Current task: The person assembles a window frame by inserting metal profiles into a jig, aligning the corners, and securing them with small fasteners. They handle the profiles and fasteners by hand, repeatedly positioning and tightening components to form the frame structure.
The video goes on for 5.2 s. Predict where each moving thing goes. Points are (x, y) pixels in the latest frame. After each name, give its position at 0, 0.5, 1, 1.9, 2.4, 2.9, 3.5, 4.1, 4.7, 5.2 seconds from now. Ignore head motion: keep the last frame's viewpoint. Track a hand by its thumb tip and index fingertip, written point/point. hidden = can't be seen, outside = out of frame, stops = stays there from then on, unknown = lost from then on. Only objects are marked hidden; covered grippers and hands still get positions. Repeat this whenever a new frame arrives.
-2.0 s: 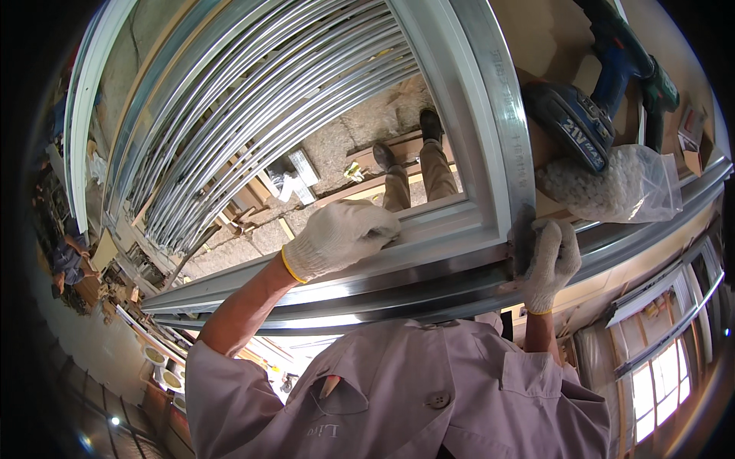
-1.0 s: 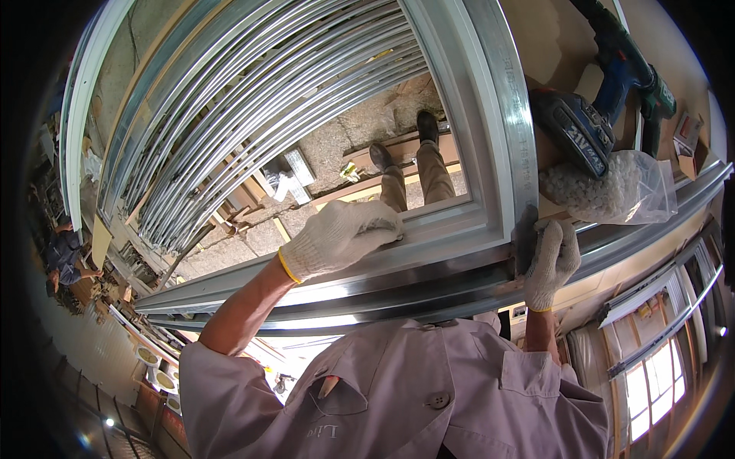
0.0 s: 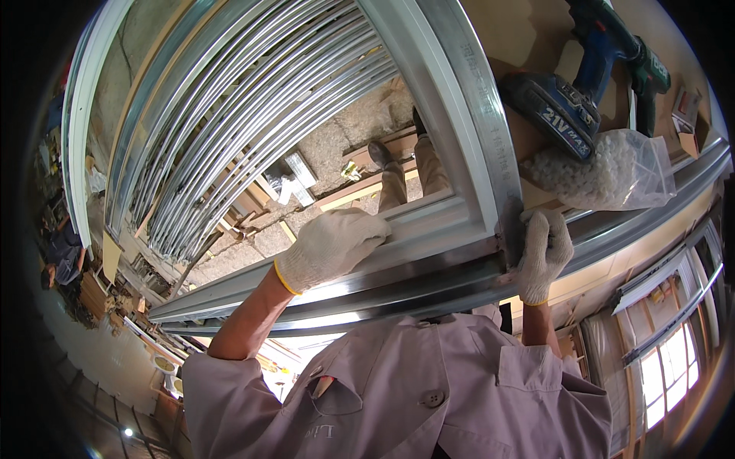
small dark screws: hidden (351, 247) (352, 249) (371, 246) (373, 242) hidden hidden hidden hidden hidden
left hand: (375, 239)/(378, 233) (374, 252)/(373, 229) (376, 251)/(368, 229) (385, 253)/(377, 224) (384, 255)/(373, 225) (383, 253)/(385, 218) (371, 255)/(356, 238) (309, 282)/(292, 278) (317, 304)/(300, 299) (325, 302)/(309, 302)
right hand: (537, 215)/(528, 216) (540, 215)/(532, 217) (540, 215)/(529, 221) (401, 233)/(408, 226) (403, 233)/(407, 225) (408, 228)/(410, 220) (416, 232)/(405, 226) (421, 224)/(415, 219) (411, 224)/(409, 220) (416, 227)/(412, 220)

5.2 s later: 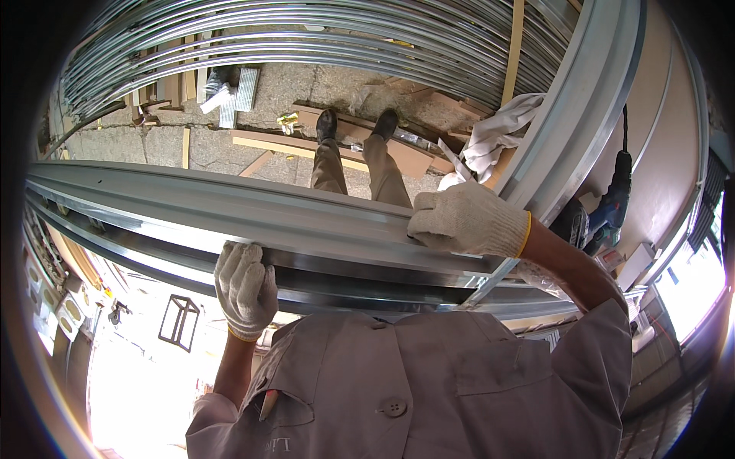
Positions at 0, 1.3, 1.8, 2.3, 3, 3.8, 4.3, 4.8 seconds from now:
left hand: (264, 267)/(259, 263) (267, 265)/(264, 262) (269, 265)/(266, 263) (405, 272)/(397, 229) (386, 232)/(397, 228) (381, 229)/(389, 228) (393, 272)/(403, 233) (386, 228)/(389, 224)
right hand: (425, 238)/(424, 230) (438, 246)/(420, 239) (443, 246)/(421, 241) (430, 232)/(412, 233) (453, 245)/(443, 233) (463, 294)/(475, 281) (453, 294)/(462, 281) (455, 292)/(463, 280)

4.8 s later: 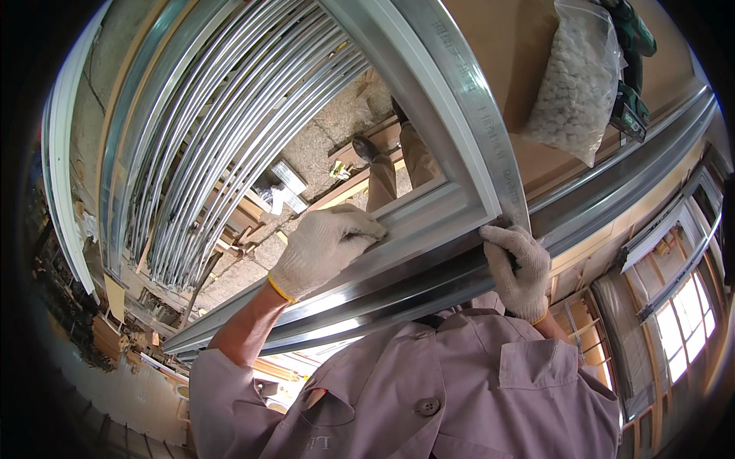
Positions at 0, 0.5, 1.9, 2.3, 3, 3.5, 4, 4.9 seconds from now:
small dark screws: (349, 236) (363, 232) (354, 239) (359, 241) (354, 232) (479, 224) hidden hidden
left hand: (370, 240)/(378, 231) (372, 238)/(373, 232) (368, 243)/(368, 241) (367, 241)/(366, 239) (369, 234)/(373, 229) (481, 210)/(498, 210) (498, 82)/(517, 61) (561, 134)/(560, 108)
right hand: (492, 245)/(487, 230) (487, 251)/(484, 233) (485, 254)/(482, 235) (484, 255)/(479, 236) (489, 244)/(483, 228) (556, 198)/(550, 183) (586, 86)/(571, 63) (568, 109)/(556, 85)

